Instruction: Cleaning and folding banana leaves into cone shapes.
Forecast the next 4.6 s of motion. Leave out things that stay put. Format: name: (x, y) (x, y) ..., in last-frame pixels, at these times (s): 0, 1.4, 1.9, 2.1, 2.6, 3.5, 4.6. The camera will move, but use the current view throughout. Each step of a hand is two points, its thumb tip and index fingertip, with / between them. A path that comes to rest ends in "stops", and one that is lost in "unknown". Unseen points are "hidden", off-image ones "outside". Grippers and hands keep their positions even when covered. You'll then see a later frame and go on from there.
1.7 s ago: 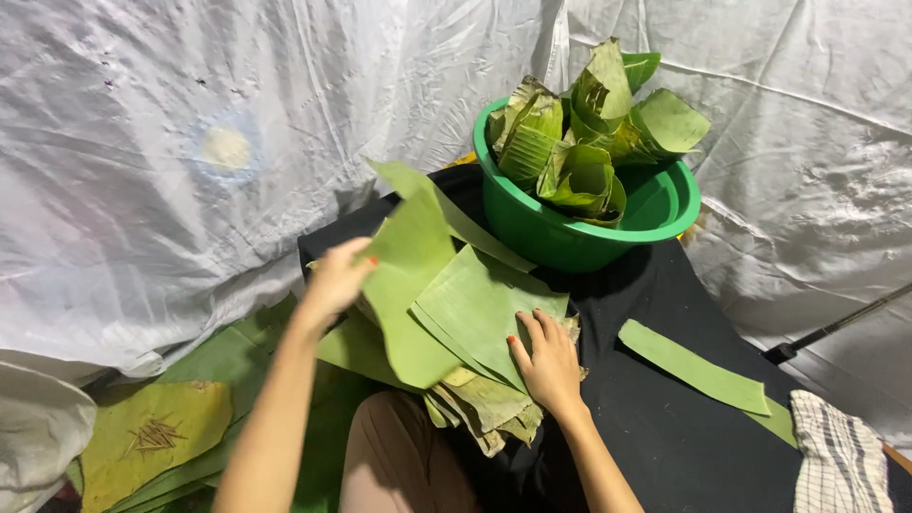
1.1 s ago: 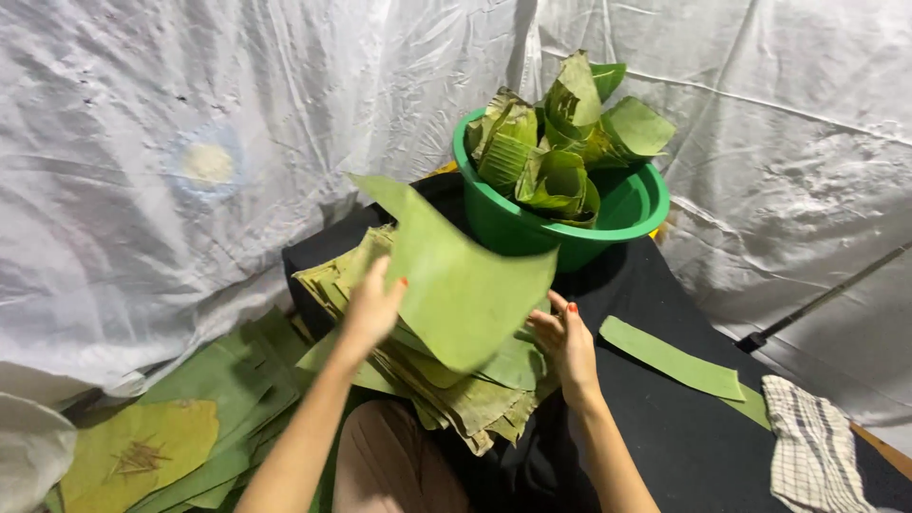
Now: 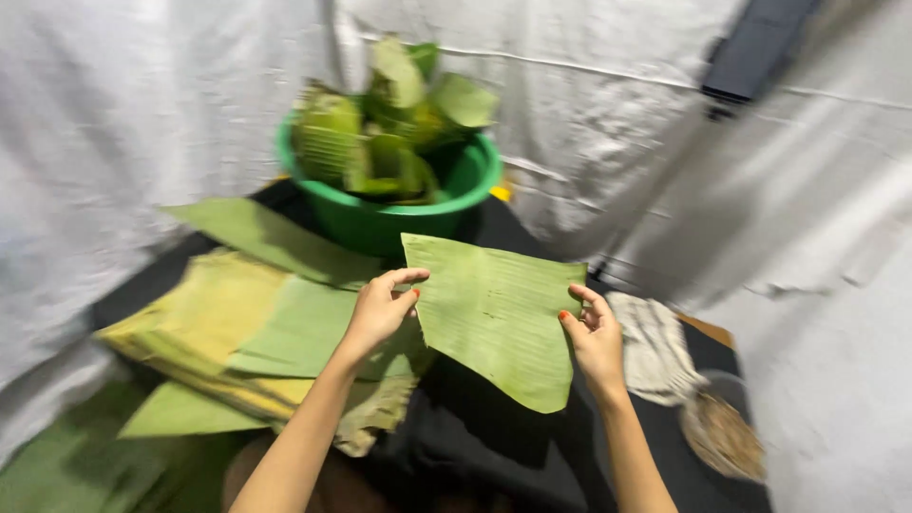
green banana leaf piece: (496, 313) (605, 393) stops
white checkered cloth: (650, 346) (649, 323) (610, 342) (530, 383) (599, 392) (547, 397) (652, 349)
left hand: (413, 296)/(427, 274) (497, 370)/(505, 362) (502, 368)/(505, 350) (488, 366)/(491, 343) (496, 361)/(493, 335) (489, 364)/(489, 334) (485, 359)/(492, 336)
right hand: (564, 315)/(575, 285) (655, 341)/(653, 323) (608, 347)/(612, 309) (505, 372)/(509, 341) (575, 378)/(601, 355) (517, 384)/(535, 350) (604, 375)/(617, 353)

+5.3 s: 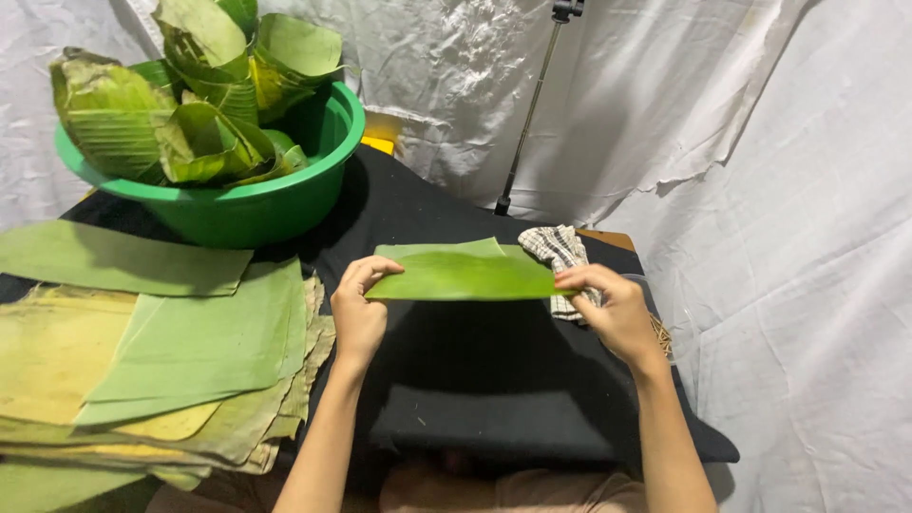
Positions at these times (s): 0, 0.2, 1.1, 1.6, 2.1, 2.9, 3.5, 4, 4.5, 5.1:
green banana leaf piece: (467, 276) (471, 342) (462, 312) (462, 312) (462, 312) (462, 312) (479, 315) (476, 231) (479, 291) (454, 275)
white checkered cloth: (559, 261) (559, 261) (556, 228) (492, 301) (432, 306) (554, 244) stops
left hand: (382, 296)/(403, 273) (370, 361)/(412, 341) (399, 331)/(408, 309) (398, 331)/(404, 308) (400, 330)/(400, 310) (408, 329)/(408, 306) (418, 336)/(408, 327) (411, 292)/(420, 280) (397, 322)/(417, 309) (408, 323)/(389, 297)
right hand: (566, 300)/(554, 290) (549, 377)/(533, 372) (559, 251)/(571, 220) (488, 316)/(491, 297) (426, 325)/(429, 302) (546, 266)/(548, 249) (503, 307)/(523, 283) (539, 262)/(548, 262) (506, 359)/(496, 346) (515, 287)/(514, 282)

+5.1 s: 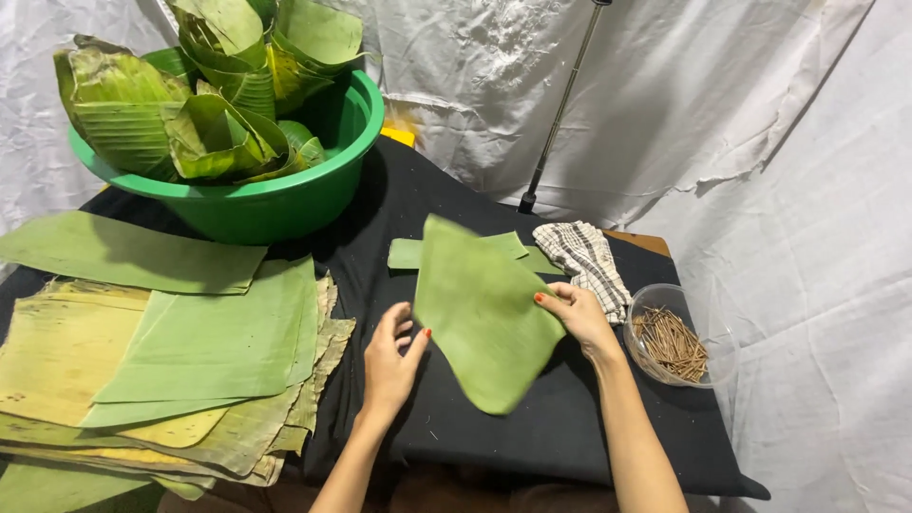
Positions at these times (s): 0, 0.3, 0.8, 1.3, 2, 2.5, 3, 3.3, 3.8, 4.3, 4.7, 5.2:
green banana leaf piece: (482, 313) (475, 307) (487, 354) (510, 339) (532, 306) (534, 314) (556, 298) (541, 299) (558, 291) (550, 277) (558, 278) outside
left hand: (427, 333)/(407, 304) (438, 331)/(420, 302) (405, 359)/(438, 338) (439, 373)/(446, 365) (463, 308)/(469, 324) (485, 315)/(483, 319) (476, 304)/(471, 284) (491, 311)/(482, 319) (506, 333)/(495, 326) (503, 309)/(491, 299) (487, 307)/(479, 302) (600, 289)/(593, 277)
right hand: (540, 295)/(539, 290) (526, 322)/(530, 311) (568, 315)/(581, 313) (566, 300)/(577, 301) (482, 348)/(483, 349) (483, 364)/(499, 290) (488, 341)/(516, 288) (493, 346)/(521, 288) (502, 339)/(527, 290) (532, 337)/(539, 299) (523, 347)/(525, 295) (670, 323)/(658, 305)

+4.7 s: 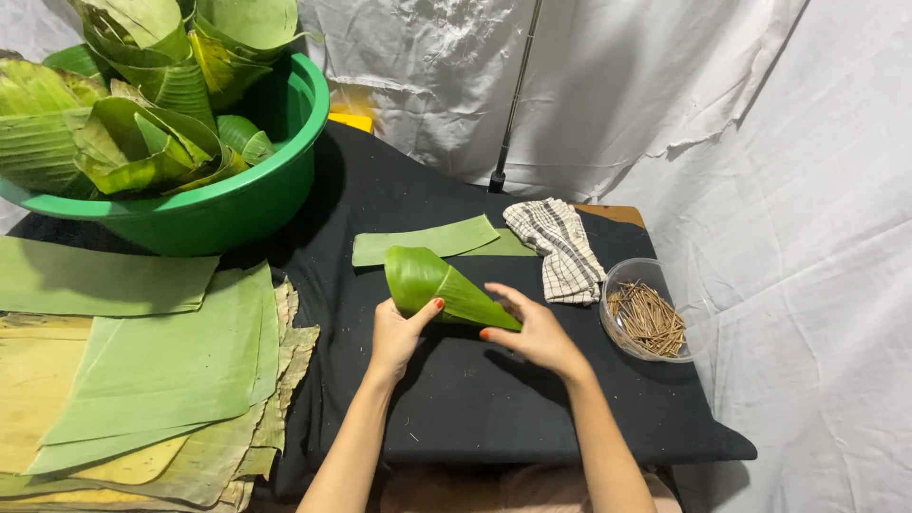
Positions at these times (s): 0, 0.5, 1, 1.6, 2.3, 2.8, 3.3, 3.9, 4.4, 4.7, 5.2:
green banana leaf piece: (442, 289) (543, 255) (612, 272) (591, 261) (586, 256) (586, 258) (531, 294) (423, 322) (413, 320) (413, 316) (413, 311)
small wooden pin: hidden hidden hidden hidden hidden (675, 302) (565, 318) (441, 330) (428, 333) (425, 330) (435, 322)
left hand: (445, 301)/(438, 296) (555, 274)/(548, 262) (610, 290)/(602, 277) (592, 278)/(583, 266) (594, 276)/(585, 266) (591, 275)/(581, 266) (527, 319)/(523, 311) (427, 338)/(423, 330) (426, 343)/(419, 336) (425, 344)/(420, 335) (424, 338)/(421, 326)
right hand: (487, 338)/(486, 284) (632, 303)/(620, 284) (703, 314)/(694, 297) (644, 320)/(641, 321) (654, 322)/(654, 321) (668, 313)/(667, 295) (572, 326)/(573, 316) (444, 336)/(452, 335) (436, 338)/(434, 344) (437, 331)/(433, 330) (441, 318)/(439, 317)

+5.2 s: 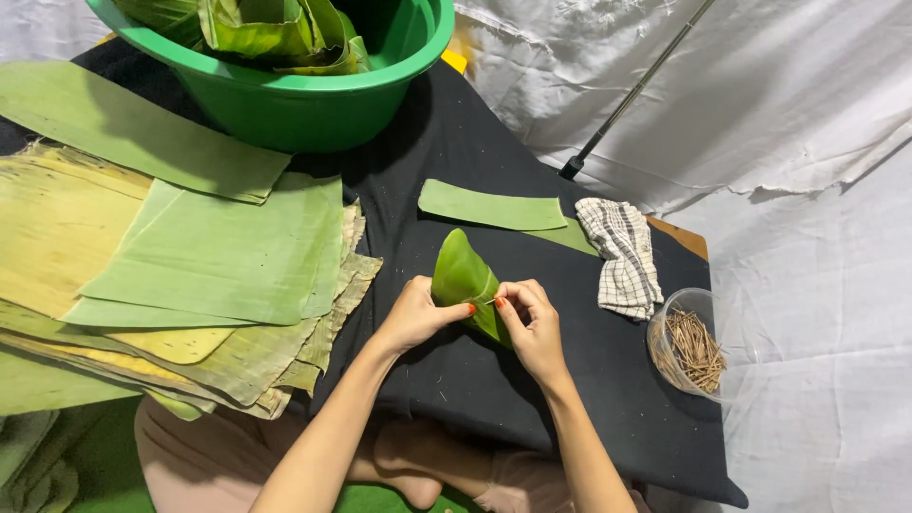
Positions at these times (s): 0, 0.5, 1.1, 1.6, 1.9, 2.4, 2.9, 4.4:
green banana leaf piece: (467, 282) (471, 283) (475, 277) (468, 281) (478, 284) (508, 272) (495, 273) (492, 265)
small wooden pin: (489, 301) (492, 303) hidden hidden hidden hidden (504, 278) hidden
left hand: (470, 313)/(469, 299) (475, 314)/(473, 300) (471, 283)/(416, 236) (459, 275)/(429, 250) (463, 280)/(462, 262) (484, 302)/(476, 275) (486, 310)/(480, 278) (481, 302)/(472, 260)
right hand: (496, 299)/(493, 297) (499, 306)/(500, 303) (498, 325)/(516, 281) (490, 337)/(499, 295) (500, 328)/(513, 282) (489, 329)/(534, 277) (499, 320)/(524, 275) (480, 334)/(535, 276)

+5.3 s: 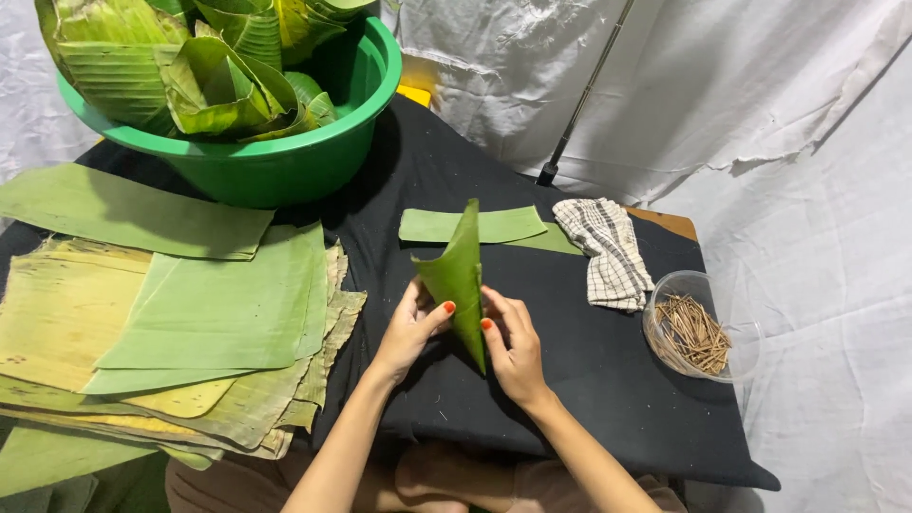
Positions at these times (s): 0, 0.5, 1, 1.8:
green banana leaf piece: (457, 279) (470, 270) (478, 270) (460, 270)
left hand: (456, 306)/(439, 266) (462, 312)/(462, 283) (459, 311)/(454, 277) (465, 322)/(461, 292)
right hand: (485, 320)/(485, 284) (471, 328)/(490, 286) (481, 320)/(510, 276) (476, 320)/(492, 276)

